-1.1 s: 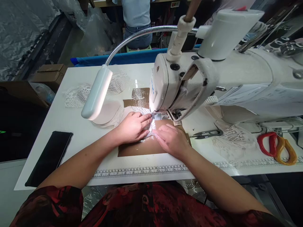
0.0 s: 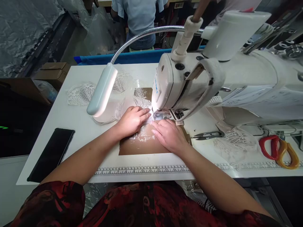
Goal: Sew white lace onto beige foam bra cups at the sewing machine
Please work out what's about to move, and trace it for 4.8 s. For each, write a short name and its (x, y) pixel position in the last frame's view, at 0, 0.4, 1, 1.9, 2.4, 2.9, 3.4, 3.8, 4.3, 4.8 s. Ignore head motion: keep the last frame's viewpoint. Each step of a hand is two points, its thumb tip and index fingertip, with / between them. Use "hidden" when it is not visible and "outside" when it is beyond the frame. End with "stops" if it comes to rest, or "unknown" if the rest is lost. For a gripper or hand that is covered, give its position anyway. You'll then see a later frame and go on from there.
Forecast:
beige foam bra cup with white lace: (140, 113) (138, 109) (132, 118) (136, 140) (139, 151) (138, 148) (143, 155) (143, 153) (141, 152) (142, 155)
black thread snips: (209, 135) (209, 135) (209, 135) (209, 135) (170, 134) (159, 131) (154, 133) (156, 133) (153, 131) (150, 135)
left hand: (143, 119)/(150, 114) (146, 119)/(147, 112) (137, 124)/(141, 123) (133, 128)/(135, 116) (139, 138)/(142, 128) (138, 134)/(139, 128) (146, 139)/(141, 136) (145, 140)/(145, 133) (145, 136)/(145, 136) (147, 139)/(147, 140)
right hand: (154, 130)/(151, 122) (155, 129)/(151, 122) (185, 140)/(176, 133) (214, 140)/(203, 130) (160, 139)/(158, 133) (154, 138)/(150, 137) (147, 137)/(147, 136) (149, 135)/(149, 138) (155, 132)/(149, 128) (149, 136)/(147, 136)

